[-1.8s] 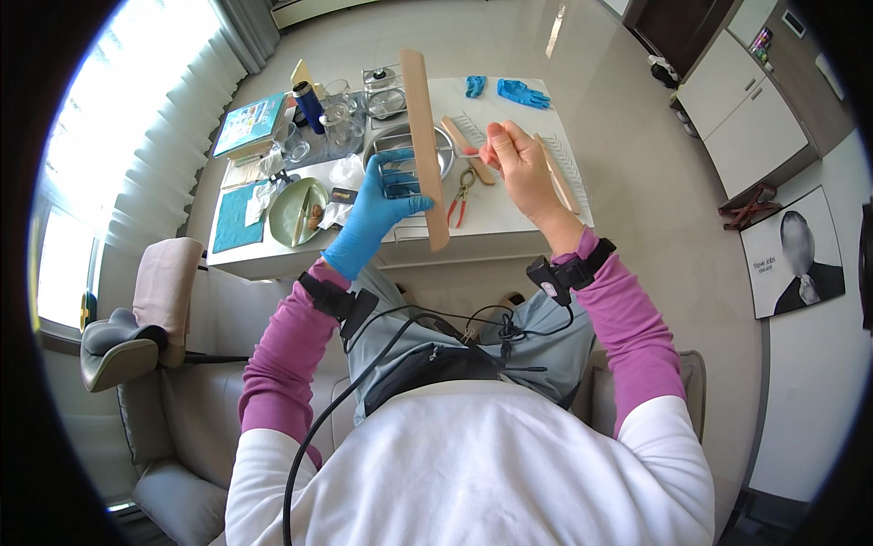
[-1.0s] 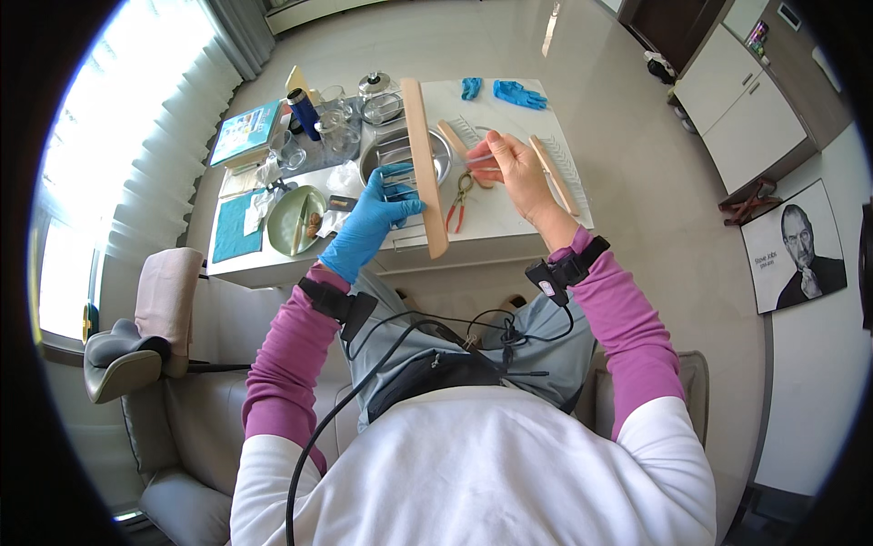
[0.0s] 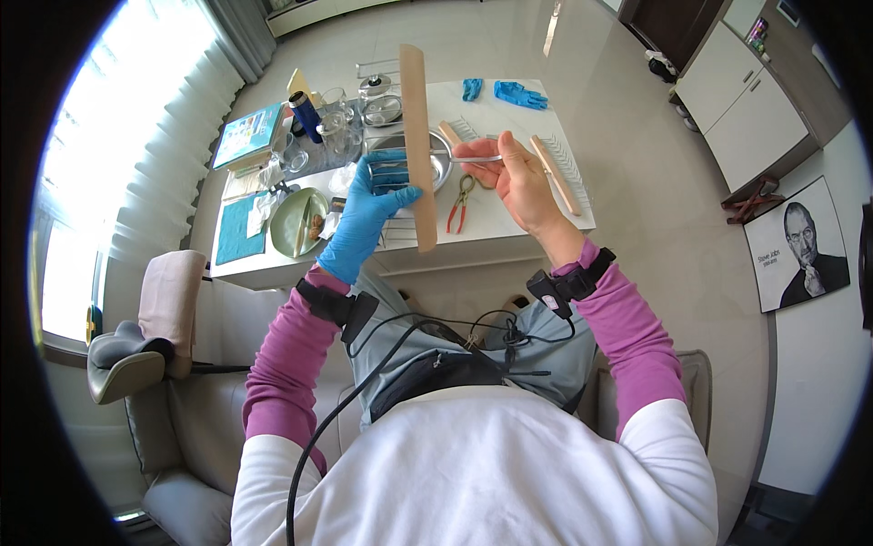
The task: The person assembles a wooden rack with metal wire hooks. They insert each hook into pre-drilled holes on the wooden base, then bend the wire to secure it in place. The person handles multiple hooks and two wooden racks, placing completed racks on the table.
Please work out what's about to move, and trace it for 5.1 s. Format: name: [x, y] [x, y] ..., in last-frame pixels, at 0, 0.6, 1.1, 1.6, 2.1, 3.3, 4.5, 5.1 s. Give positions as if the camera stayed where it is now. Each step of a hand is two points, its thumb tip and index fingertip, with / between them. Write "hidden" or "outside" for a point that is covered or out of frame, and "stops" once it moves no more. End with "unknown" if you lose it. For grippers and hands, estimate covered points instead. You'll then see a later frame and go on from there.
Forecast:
wooden hanger rack with wire hooks: [417, 147] [393, 135] [407, 150] [414, 158] [421, 188] [417, 180] [450, 158] [448, 198]
left hand: [415, 190]/[401, 159] [400, 187]/[393, 161] [408, 200]/[408, 166] [418, 206]/[414, 165] [375, 147]/[379, 128] [374, 139]/[365, 112] [461, 192]/[442, 128] [432, 204]/[444, 181]
right hand: [510, 132]/[474, 147] [503, 134]/[467, 149] [497, 136]/[476, 161] [499, 121]/[490, 158] [476, 151]/[487, 180] [488, 122]/[489, 158] [518, 106]/[512, 128] [501, 134]/[499, 155]

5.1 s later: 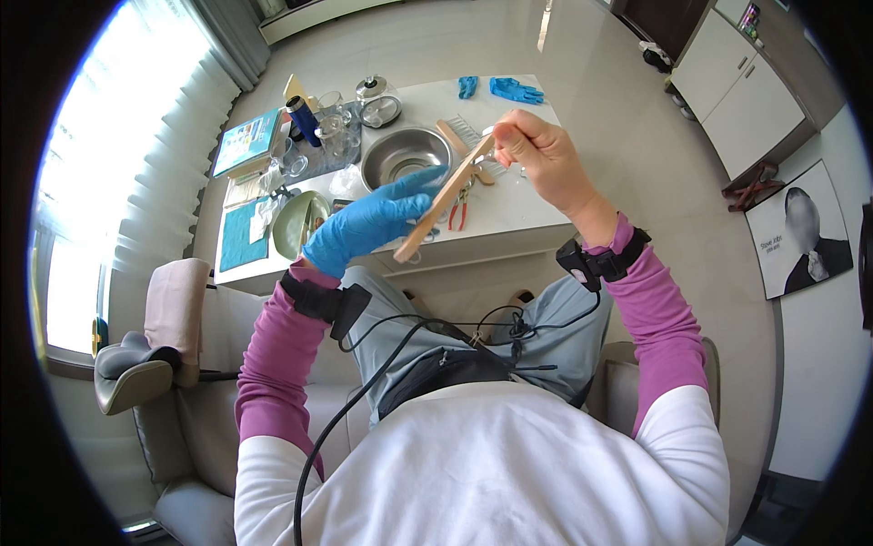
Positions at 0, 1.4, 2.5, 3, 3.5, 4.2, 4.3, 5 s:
wooden hanger rack with wire hooks: [447, 194] [449, 164] [428, 105] [432, 139] [440, 151] [437, 172] [438, 173] [435, 156]
left hand: [432, 200]/[442, 177] [457, 205]/[434, 149] [443, 181]/[378, 111] [447, 179]/[414, 126] [454, 188]/[422, 134] [435, 212]/[411, 165] [437, 212]/[412, 165] [446, 182]/[416, 146]
right hand: [496, 128]/[496, 149] [501, 140]/[498, 152] [479, 152]/[495, 103] [461, 166]/[458, 138] [474, 146]/[476, 125] [453, 157]/[455, 160] [455, 158]/[457, 160] [459, 166]/[478, 135]

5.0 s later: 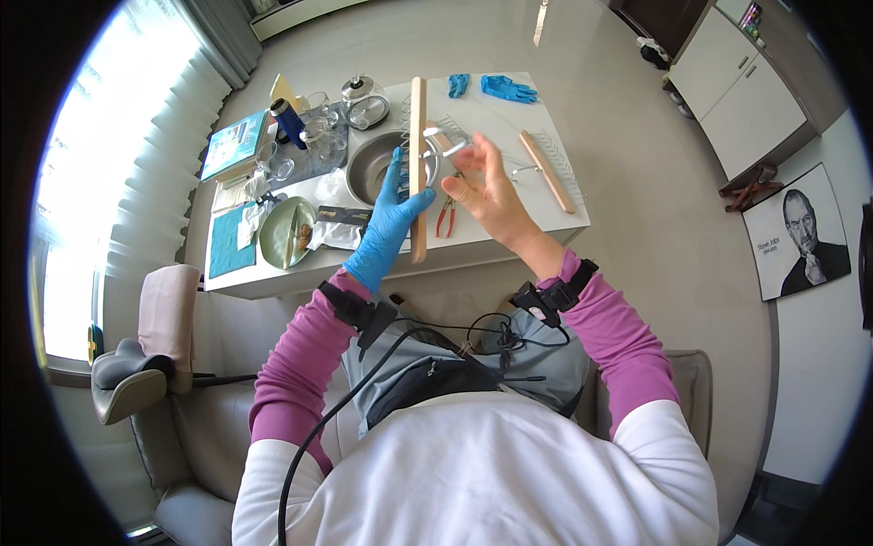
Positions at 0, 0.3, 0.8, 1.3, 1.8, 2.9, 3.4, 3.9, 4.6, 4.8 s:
wooden hanger rack with wire hooks: [417, 167] [392, 154] [441, 121] [501, 132] [523, 128] [518, 121] stops
wooden hanger rack with wire hooks: [447, 147] [447, 147] [447, 147] [447, 147] [447, 147] [447, 147] [447, 147] [476, 120] [382, 183] [385, 211]
left hand: [430, 193]/[400, 153] [406, 174]/[396, 156] [422, 177]/[414, 145] [389, 199]/[387, 170] [378, 204]/[376, 183] [384, 206]/[382, 183] [373, 210]/[374, 187] [381, 199]/[380, 175] [258, 181]/[322, 170] [289, 186]/[329, 190]
right hand: [442, 179]/[464, 143] [422, 218]/[422, 216] [474, 187]/[461, 182] [513, 152]/[518, 160] [528, 152]/[543, 161] [520, 156]/[520, 148] [496, 179]/[496, 176] [501, 161]/[499, 160] [456, 169]/[442, 164] [451, 160]/[436, 155]

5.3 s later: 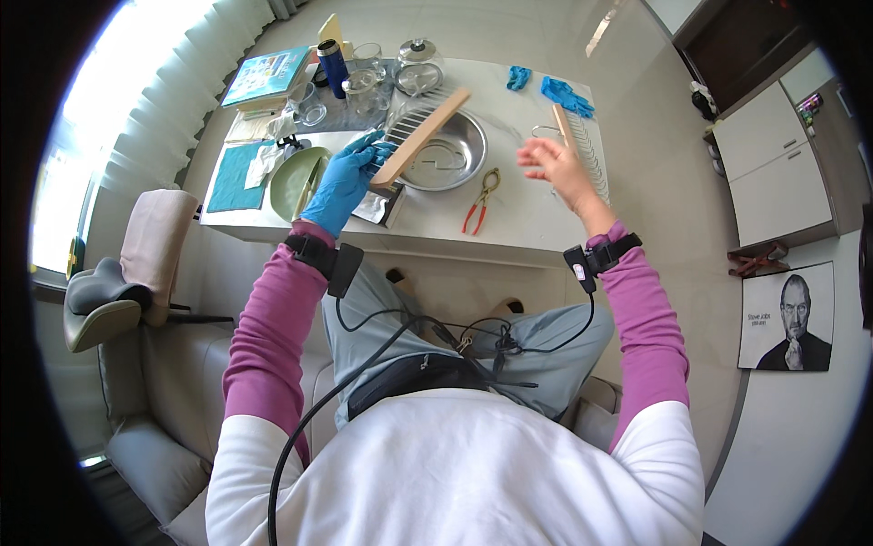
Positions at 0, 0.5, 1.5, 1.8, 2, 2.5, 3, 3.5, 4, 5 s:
wooden hanger rack with wire hooks: [420, 136] [416, 148] [439, 155] stops
stainless steel bowl: [439, 149] [439, 149] [474, 174] stops
metal hanging hook: hidden hidden hidden hidden hidden hidden hidden [467, 185] [483, 151] [476, 183]
left hand: [372, 148]/[382, 136] [380, 164]/[385, 150] [400, 183]/[402, 161] [402, 198]/[404, 170] [402, 208]/[404, 178] [393, 203]/[392, 173] [385, 174]/[380, 142] [393, 172]/[390, 137] [441, 171]/[447, 141] [443, 186]/[454, 191]
right hand: [531, 146]/[524, 142] [469, 200]/[459, 179] [505, 206]/[506, 202] [470, 208]/[470, 203] [452, 206]/[452, 203] [454, 203]/[454, 203] [468, 188]/[467, 191] [470, 194]/[471, 191] [498, 148]/[495, 148] [505, 191]/[496, 178]

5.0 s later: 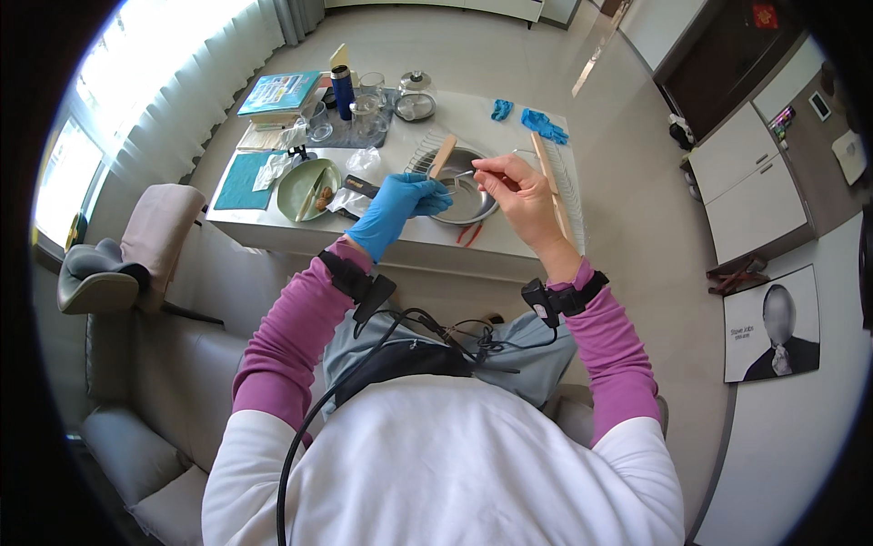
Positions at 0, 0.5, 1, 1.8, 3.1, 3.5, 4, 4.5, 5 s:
wooden hanger rack with wire hooks: [436, 165] [436, 165] [436, 165] [434, 164] [465, 115] [476, 119] [481, 126] [480, 130] [480, 137]
metal hanging hook: [460, 176] [455, 195] [454, 188] [501, 165] [510, 153] [498, 155] [500, 158] [505, 162] [503, 172]
left hand: [433, 182]/[442, 188] [438, 192]/[446, 198] [438, 197]/[450, 205] [440, 188]/[438, 185] [421, 151]/[446, 110] [433, 141]/[461, 109] [439, 146]/[467, 114] [439, 147]/[468, 117] [434, 154]/[465, 123]
right hand: [482, 176]/[475, 166] [465, 192]/[459, 180] [461, 195]/[457, 175] [490, 189]/[485, 196] [517, 172]/[508, 182] [505, 168]/[497, 178] [511, 174]/[503, 183] [513, 169]/[506, 173] [517, 176]/[505, 174]

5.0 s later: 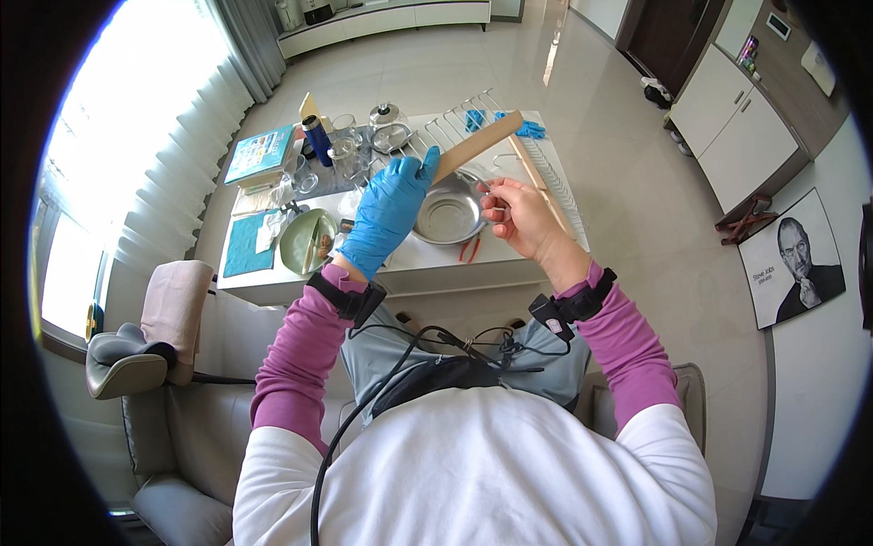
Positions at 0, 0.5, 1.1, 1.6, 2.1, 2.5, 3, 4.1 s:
wooden hanger rack with wire hooks: [449, 160] [445, 162] [442, 152] [471, 164] [484, 178] [466, 192] [449, 171] [394, 187]
metal hanging hook: [480, 187] [478, 193] [482, 173] [512, 181] [533, 187] [515, 183] hidden hidden
left hand: [411, 186]/[432, 149] [411, 189]/[429, 154] [417, 191]/[427, 151] [446, 194]/[452, 159] [445, 171]/[433, 139] [439, 190]/[457, 188] [444, 193]/[453, 171] [387, 203]/[395, 191]
right hand: [494, 187]/[482, 188] [485, 188]/[475, 191] [482, 206]/[479, 163] [469, 175]/[457, 178] [489, 182]/[477, 185] [474, 196]/[463, 200] [463, 177]/[452, 177] [502, 237]/[507, 229]

